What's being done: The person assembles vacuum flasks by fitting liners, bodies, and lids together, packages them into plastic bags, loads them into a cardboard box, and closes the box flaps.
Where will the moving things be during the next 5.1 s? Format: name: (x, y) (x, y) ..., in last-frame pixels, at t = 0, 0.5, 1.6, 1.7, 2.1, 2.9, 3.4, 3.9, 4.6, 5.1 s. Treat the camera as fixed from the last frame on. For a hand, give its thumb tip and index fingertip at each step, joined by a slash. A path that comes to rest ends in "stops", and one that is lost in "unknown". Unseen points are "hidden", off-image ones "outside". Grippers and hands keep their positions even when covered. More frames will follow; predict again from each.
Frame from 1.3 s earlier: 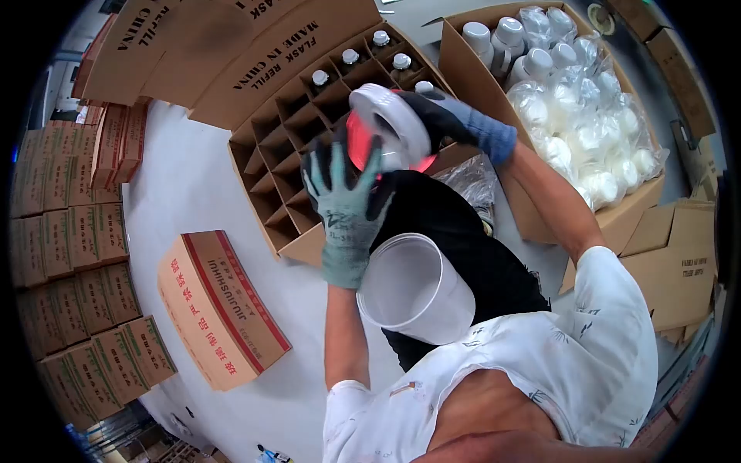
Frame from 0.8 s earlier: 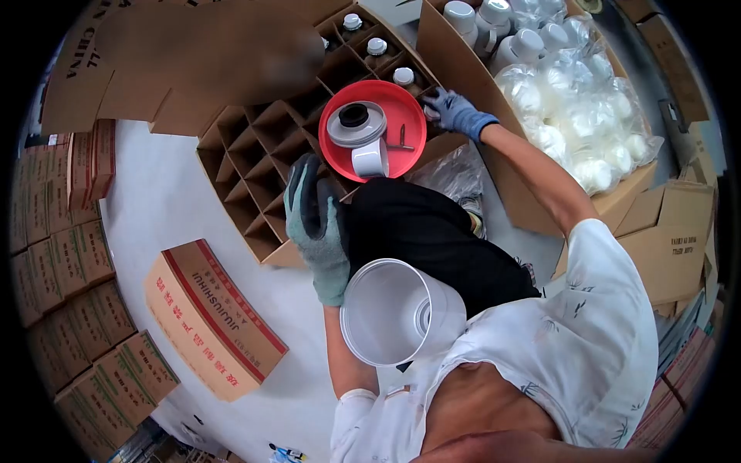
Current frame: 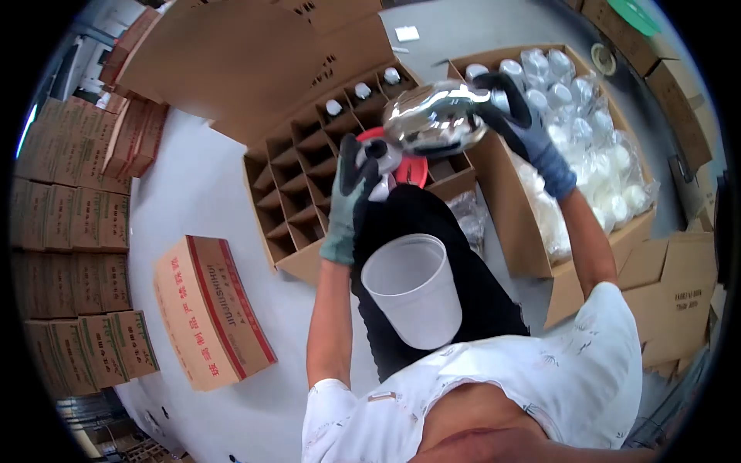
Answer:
white plastic flask body with handle: (413, 291) (413, 291) (348, 312) (352, 316) (350, 289) (413, 295) (413, 295) (427, 307) (456, 330) (464, 263)
silver glass flask liner: (435, 118) (377, 223) (356, 285) (361, 288) (373, 282) (397, 272) (397, 272) hidden hidden hidden
round white flask base with black plug: (379, 154) (379, 154) (379, 154) (379, 154) (379, 154) (332, 149) (383, 251) (420, 276) hidden hidden
left hand: (378, 167)/(355, 139) (358, 227)/(335, 165) (350, 322)/(332, 299) (343, 320)/(325, 297) (272, 285)/(267, 256) (321, 181)/(323, 161) (374, 274)/(376, 241) (376, 282)/(382, 256) (419, 315)/(425, 306) (435, 290)/(451, 270)
right hand: (478, 113)/(480, 86) (458, 236)/(447, 209) (350, 343)/(328, 276) (352, 345)/(335, 290) (430, 324)/(427, 269) (348, 160)/(329, 134) (404, 184)/(397, 176) (411, 278)/(389, 253) (490, 342)/(460, 309) (493, 264)/(487, 221)

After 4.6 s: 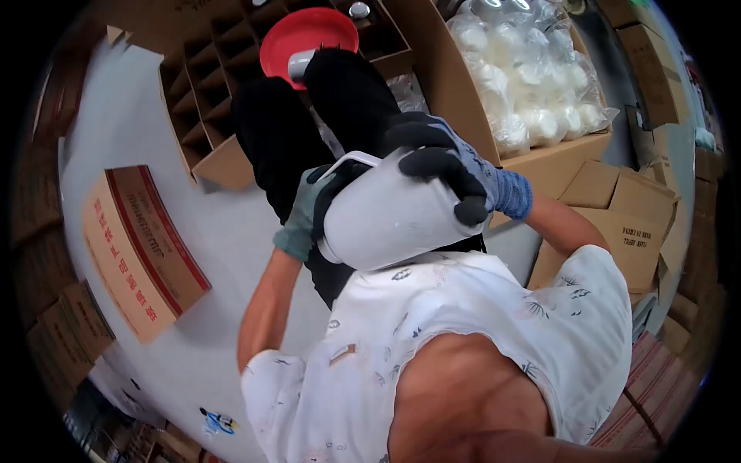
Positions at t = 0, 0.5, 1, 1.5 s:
white plastic flask body with handle: (396, 212) (403, 122) (396, 113) (378, 124)
left hand: (350, 190)/(356, 178) (368, 126)/(390, 95) (347, 105)/(361, 70) (304, 104)/(302, 87)
right hand: (449, 201)/(404, 154) (443, 105)/(434, 58) (439, 87)/(429, 49) (485, 113)/(430, 39)

